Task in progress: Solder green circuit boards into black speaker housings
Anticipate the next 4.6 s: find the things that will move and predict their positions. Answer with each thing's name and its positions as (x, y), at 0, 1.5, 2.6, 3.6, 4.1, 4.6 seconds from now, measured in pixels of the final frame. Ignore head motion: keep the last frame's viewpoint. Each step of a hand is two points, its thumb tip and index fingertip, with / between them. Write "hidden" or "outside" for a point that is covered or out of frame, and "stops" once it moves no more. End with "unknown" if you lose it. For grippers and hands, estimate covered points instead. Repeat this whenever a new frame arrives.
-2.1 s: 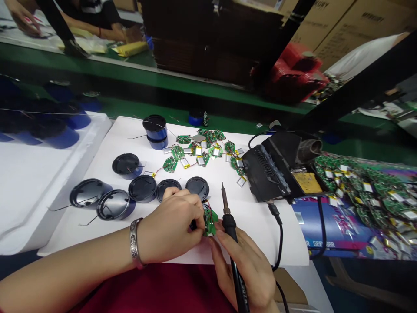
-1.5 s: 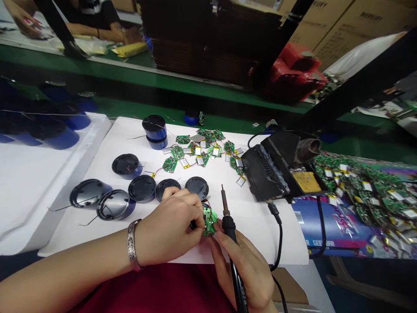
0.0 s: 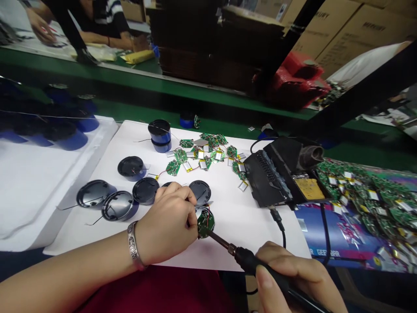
black soldering iron: hidden (237, 243) (259, 272) (250, 268) (242, 278) (269, 255)
left hand: (188, 221)/(191, 234) (194, 228)/(195, 237) (189, 225)/(191, 236) (188, 230)/(191, 238) stops

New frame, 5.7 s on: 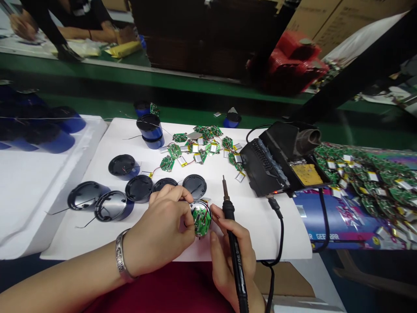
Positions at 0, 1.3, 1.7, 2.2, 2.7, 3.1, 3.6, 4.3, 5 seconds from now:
black soldering iron: (231, 228) (226, 231) (225, 231) (226, 231) (226, 232) (227, 232) (250, 232) (248, 229) (249, 224)
left hand: (185, 223)/(188, 233) (192, 225)/(195, 226) (191, 225)/(198, 234) (189, 225)/(198, 231) (191, 228)/(192, 230) (196, 224)/(202, 212) (201, 230)/(204, 205) (198, 230)/(212, 204) (202, 236)/(216, 197)
right hand: (215, 238)/(219, 223) (208, 237)/(214, 225) (209, 237)/(213, 228) (209, 237)/(213, 227) (208, 237)/(213, 229) (209, 237)/(213, 228) (228, 237)/(239, 227) (227, 233)/(238, 226) (230, 231)/(238, 224)

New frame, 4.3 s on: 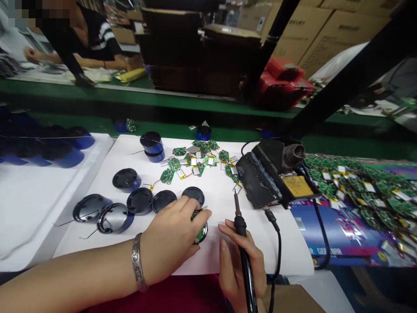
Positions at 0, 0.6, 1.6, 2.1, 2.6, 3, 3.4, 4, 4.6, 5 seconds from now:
black soldering iron: (242, 240) (243, 236) hidden hidden (240, 232) (238, 232) (252, 224) (246, 220) (278, 222) (260, 217)
green circuit board: (201, 232) (199, 231) (161, 94) (140, 103) (118, 112) stops
black and blue speaker housing: (197, 230) (194, 229) (158, 97) (155, 116) (123, 119) stops
green circuit board with battery: hidden hidden hidden hidden hidden (210, 159) (207, 162) (213, 223) (234, 210) (227, 199)
black and blue speaker housing: (193, 197) (193, 197) (193, 197) (193, 197) (193, 197) (193, 197) (193, 197) (193, 197) (195, 201) (194, 219)
left hand: (195, 243)/(207, 216) (199, 249)/(211, 208) (176, 122)/(177, 101) (173, 113)/(171, 105) (216, 162)/(214, 155) (212, 149)/(208, 144) (206, 141)/(207, 143) (217, 180)/(219, 188) (188, 212)/(206, 192) (200, 234)/(198, 204)

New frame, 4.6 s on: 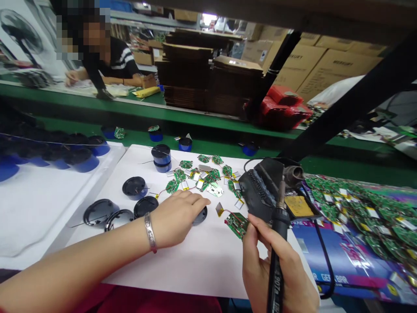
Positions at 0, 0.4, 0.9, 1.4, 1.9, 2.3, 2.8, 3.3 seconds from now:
black soldering iron: (278, 239) (262, 233) (235, 234) (222, 247) (230, 242) (232, 242) stops
green circuit board with battery: (237, 224) (231, 214) (210, 218) (200, 235) (200, 235) (200, 235) (200, 237) (199, 239)
black and blue speaker housing: (199, 214) (197, 231) (195, 236) stops
left hand: (191, 224)/(210, 206) (202, 248)/(202, 217) (189, 228)/(191, 235) (196, 229)/(205, 232) (201, 231)/(206, 237) (202, 232)/(207, 239) (200, 228)/(206, 235) (200, 230)/(207, 235)
right hand: (251, 224)/(261, 215) (240, 216)/(247, 209) (220, 220)/(223, 213) (206, 249)/(208, 236) (210, 243)/(212, 231) (212, 240)/(216, 232) (210, 241)/(217, 228) (211, 239)/(219, 228)

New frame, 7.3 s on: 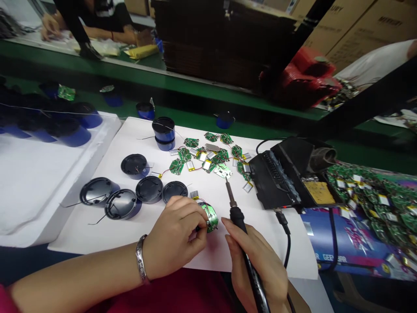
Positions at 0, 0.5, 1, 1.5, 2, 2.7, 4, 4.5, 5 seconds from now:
black soldering iron: (243, 237) (232, 237) (252, 234) (269, 247) (263, 245) (260, 244) (256, 252) (266, 220) (268, 221)
green circuit board with battery: (209, 217) (207, 218) (209, 218) (208, 219) (209, 218) (209, 217) (209, 218) (209, 221) (218, 222)
black and blue speaker housing: (202, 217) (203, 217) (202, 217) (201, 217) (202, 217) (202, 217) (202, 217) (203, 223) (207, 227)
left hand: (203, 223)/(206, 232) (201, 224)/(203, 231) (200, 225)/(203, 235) (196, 229)/(201, 237) (195, 227)/(200, 236) (195, 224)/(201, 236) (197, 223)/(200, 238) (205, 235)/(207, 221) (202, 228)/(210, 211)
right hand: (230, 237)/(224, 224) (219, 236)/(217, 226) (239, 234)/(247, 217) (266, 239)/(275, 244) (255, 237)/(268, 248) (250, 237)/(264, 245) (254, 247)/(260, 249) (254, 210)/(258, 201) (256, 211)/(261, 203)

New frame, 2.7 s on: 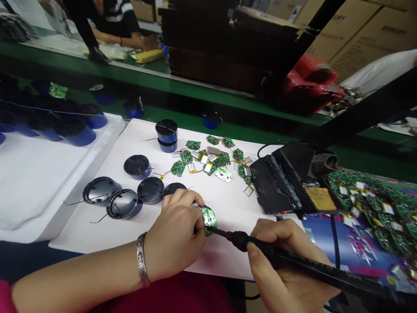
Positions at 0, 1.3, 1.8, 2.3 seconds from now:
black soldering iron: (259, 248) (255, 256) (266, 225) (268, 225)
green circuit board with battery: (208, 220) (208, 221) (209, 224) (217, 225)
black and blue speaker housing: (202, 219) (202, 220) (202, 226) (207, 229)
left hand: (195, 226)/(200, 238) (197, 225)/(199, 240) (204, 237)/(206, 223) (201, 231)/(210, 214)
right hand: (249, 241)/(263, 249) (253, 250)/(259, 252) (254, 214)/(258, 205) (256, 215)/(261, 207)

